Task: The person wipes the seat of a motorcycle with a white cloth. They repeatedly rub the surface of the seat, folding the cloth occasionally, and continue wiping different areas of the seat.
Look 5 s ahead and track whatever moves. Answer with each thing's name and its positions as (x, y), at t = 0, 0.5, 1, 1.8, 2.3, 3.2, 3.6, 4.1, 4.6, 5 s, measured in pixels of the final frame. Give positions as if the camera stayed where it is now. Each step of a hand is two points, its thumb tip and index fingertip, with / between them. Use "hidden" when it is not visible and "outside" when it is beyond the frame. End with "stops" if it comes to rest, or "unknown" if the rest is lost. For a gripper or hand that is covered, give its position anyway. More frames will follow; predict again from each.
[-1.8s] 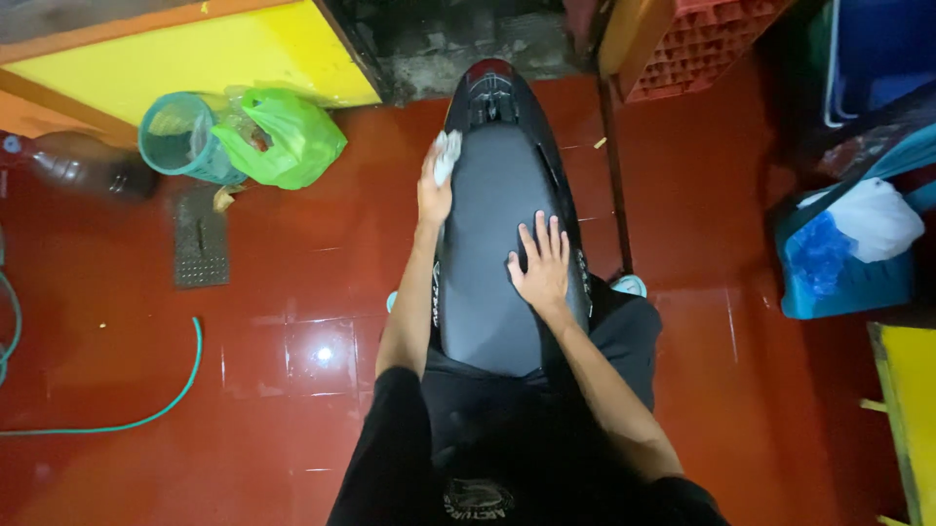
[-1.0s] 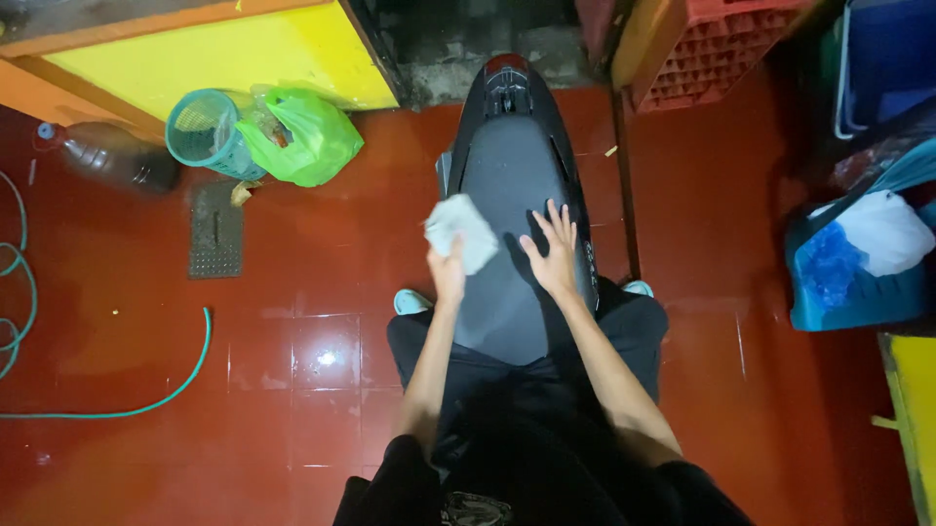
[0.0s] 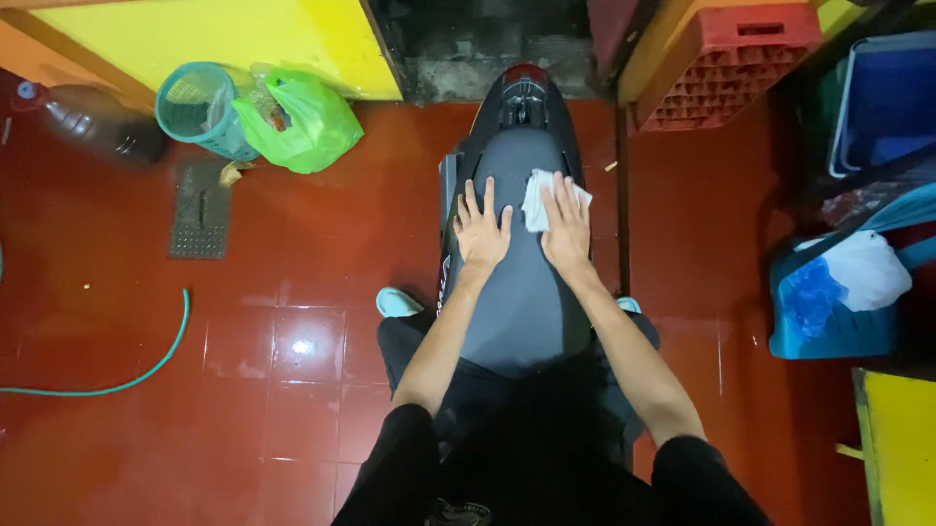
white cloth: (550, 199) (578, 269) (562, 192) (625, 274) (558, 205) (590, 136) (572, 172) (589, 257) (616, 201) (540, 110)
left hand: (509, 209)/(490, 178) (508, 208)/(488, 178) (509, 207)/(488, 177) (496, 202)/(461, 179) (495, 202)/(467, 179) (493, 203)/(477, 191) (488, 201)/(475, 188) (489, 203)/(474, 190) (486, 208)/(469, 193) (492, 213)/(467, 196)
right hand: (552, 226)/(542, 183) (581, 287)/(586, 254) (571, 211)/(571, 177) (632, 259)/(633, 267) (571, 227)/(571, 189) (588, 155)/(605, 111) (578, 192)/(567, 155) (596, 275)/(586, 241) (620, 205)/(623, 187) (564, 138)/(544, 94)

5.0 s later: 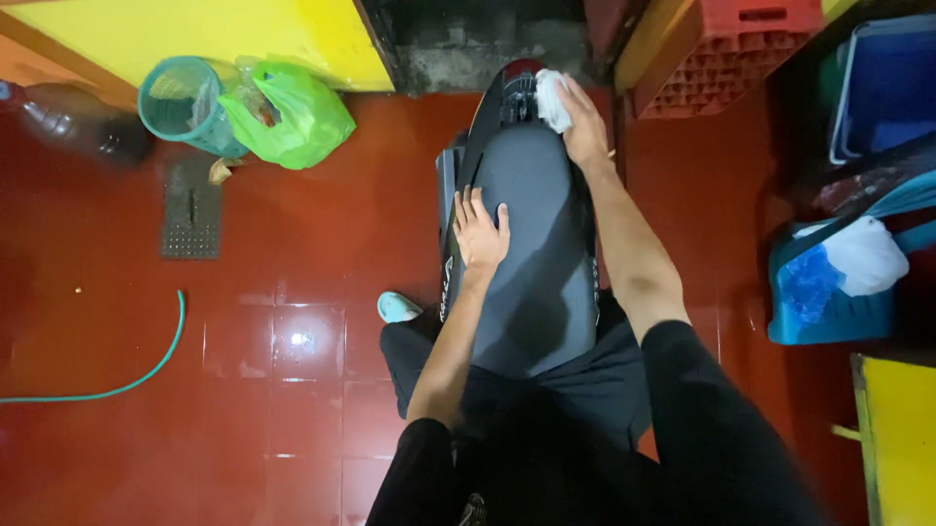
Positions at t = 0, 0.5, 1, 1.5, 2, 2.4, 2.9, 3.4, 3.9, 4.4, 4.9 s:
white cloth: (551, 99) (599, 247) (563, 258) (447, 136) (499, 136) (474, 218) (470, 250) (572, 255) (583, 196) (606, 224) (573, 115)
left hand: (503, 208)/(476, 190) (505, 211)/(480, 191) (552, 255)/(547, 233) (459, 142)/(421, 130) (490, 154)/(507, 127) (470, 236)/(481, 211) (468, 268)/(461, 237) (553, 243)/(547, 206) (528, 217)/(504, 186) stops
right hand: (576, 129)/(556, 83) (607, 259)/(600, 231) (569, 252)/(577, 242) (537, 231)/(554, 203) (543, 239)/(557, 210) (540, 239)/(555, 209) (537, 242)/(549, 215) (560, 254)/(566, 237) (583, 210)/(600, 176) (604, 231)/(617, 209) (575, 129)/(576, 91)

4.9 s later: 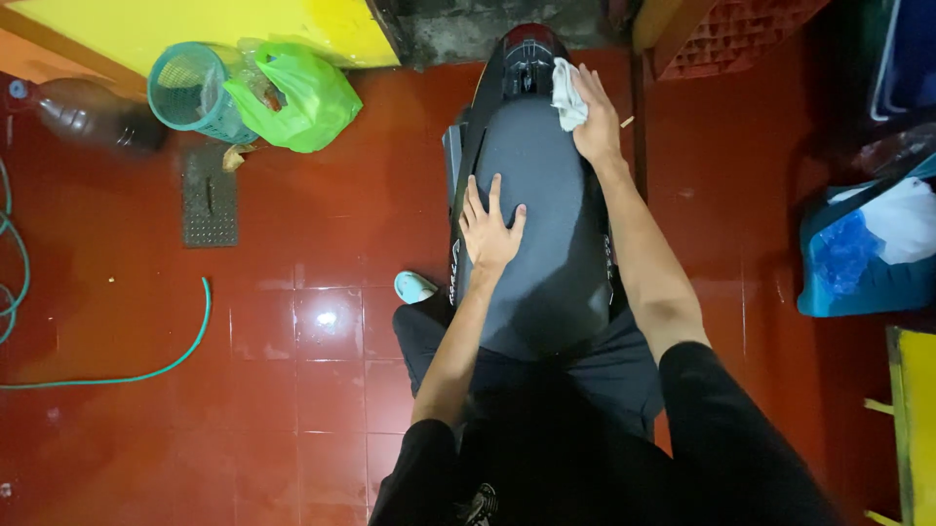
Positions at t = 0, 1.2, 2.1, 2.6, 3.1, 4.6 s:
white cloth: (567, 95) (551, 155) (523, 231) (521, 139) (514, 246) (537, 296)
left hand: (522, 206)/(494, 176) (511, 202)/(493, 174) (518, 231)/(523, 229) (507, 167)/(510, 124) (507, 269)/(520, 238) (529, 290)/(512, 275)
right hand: (570, 110)/(570, 69) (550, 182)/(550, 132) (520, 235)/(531, 201) (539, 220)/(557, 186) (552, 222)/(553, 192) (585, 267)/(557, 251)

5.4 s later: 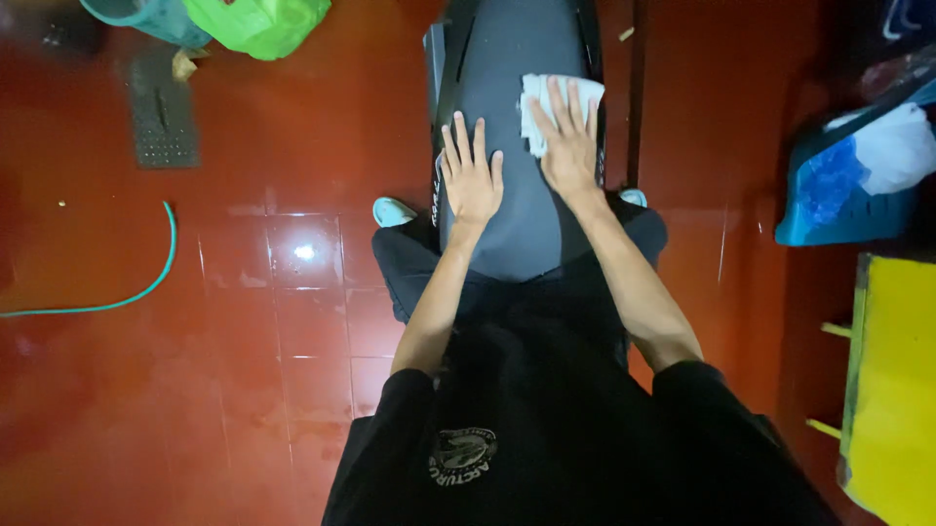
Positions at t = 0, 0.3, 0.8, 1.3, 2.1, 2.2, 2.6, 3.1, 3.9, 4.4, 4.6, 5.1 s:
white cloth: (556, 108) (533, 200) (592, 76) (549, 157) (533, 173) (533, 174) (534, 173) (548, 169) (548, 169) (524, 164) (518, 205) (520, 178)
left hand: (499, 154)/(477, 120) (498, 151)/(478, 119) (501, 151)/(481, 121) (503, 154)/(483, 121) (497, 173)/(496, 159) (486, 167)/(497, 156) (500, 169)/(479, 146) (515, 180)/(504, 157) (411, 266)/(398, 256) (409, 306)/(407, 308) (406, 306)/(392, 303) (500, 196)/(492, 167)
right hand: (554, 137)/(531, 95) (535, 225)/(513, 192) (604, 91)/(606, 53) (550, 181)/(550, 154) (561, 200)/(581, 144) (561, 196)/(582, 143) (575, 179)/(601, 139) (624, 202)/(649, 174) (670, 212)/(691, 203) (532, 174)/(555, 132) (527, 209)/(535, 192) (510, 197)/(530, 166)

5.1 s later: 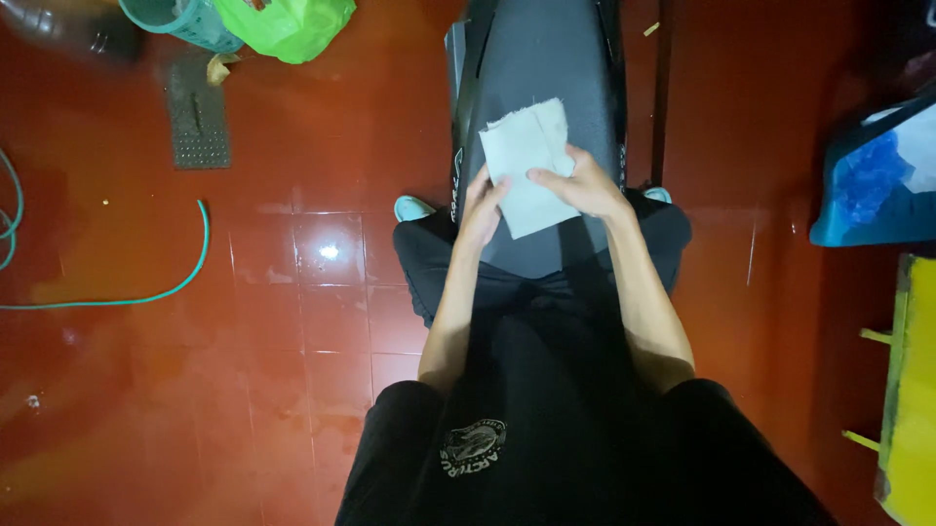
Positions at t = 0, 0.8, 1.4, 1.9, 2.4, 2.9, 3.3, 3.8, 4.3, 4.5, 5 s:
white cloth: (529, 165) (518, 191) (507, 173) (459, 40) (455, 158) (483, 51) (446, 149) outside (461, 91) (528, 140) (619, 93)
left hand: (509, 181)/(502, 154) (505, 177)/(504, 185) (493, 164)/(489, 159) (462, 56)/(459, 14) (453, 188)/(456, 146) (491, 75)/(487, 28) (457, 160)/(449, 132) outside (467, 101)/(450, 89) (519, 140)/(508, 109) (518, 59)/(493, 23)
right hand: (518, 179)/(539, 151) (541, 187)/(544, 207) (545, 163)/(534, 162) (555, 141)/(550, 123) (553, 145)/(546, 124) (557, 141)/(552, 124) (547, 146)/(540, 126) (548, 148)/(547, 125) (544, 142)/(541, 126) (573, 118)/(574, 99) (613, 92)/(641, 84)

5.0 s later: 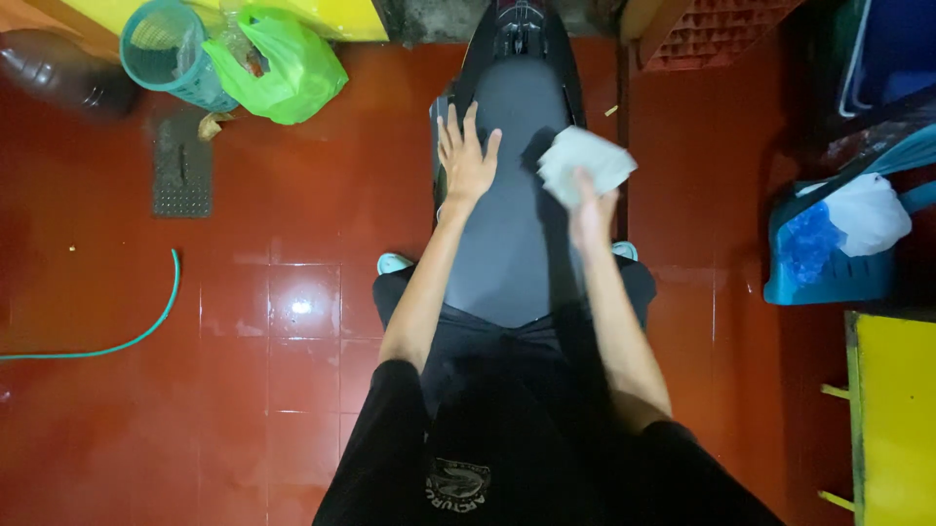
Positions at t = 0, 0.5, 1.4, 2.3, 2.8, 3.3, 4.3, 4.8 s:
white cloth: (585, 165) (552, 32) (587, 176) (439, 119) (475, 53) (442, 175) (524, 86) (493, 269)
left hand: (498, 133)/(478, 104) (507, 126)/(474, 95) (507, 122)/(470, 96) (443, 122)/(429, 101) (469, 86)/(481, 40) (442, 197)/(446, 159) (464, 187)/(437, 171) (457, 192)/(448, 177)
right hand: (580, 164)/(604, 159) (559, 41)/(552, 4) (588, 191)/(581, 167) (512, 178)/(532, 145) (512, 188)/(528, 157) (516, 183)/(526, 157) (534, 110)/(516, 62) (506, 296)/(480, 257)

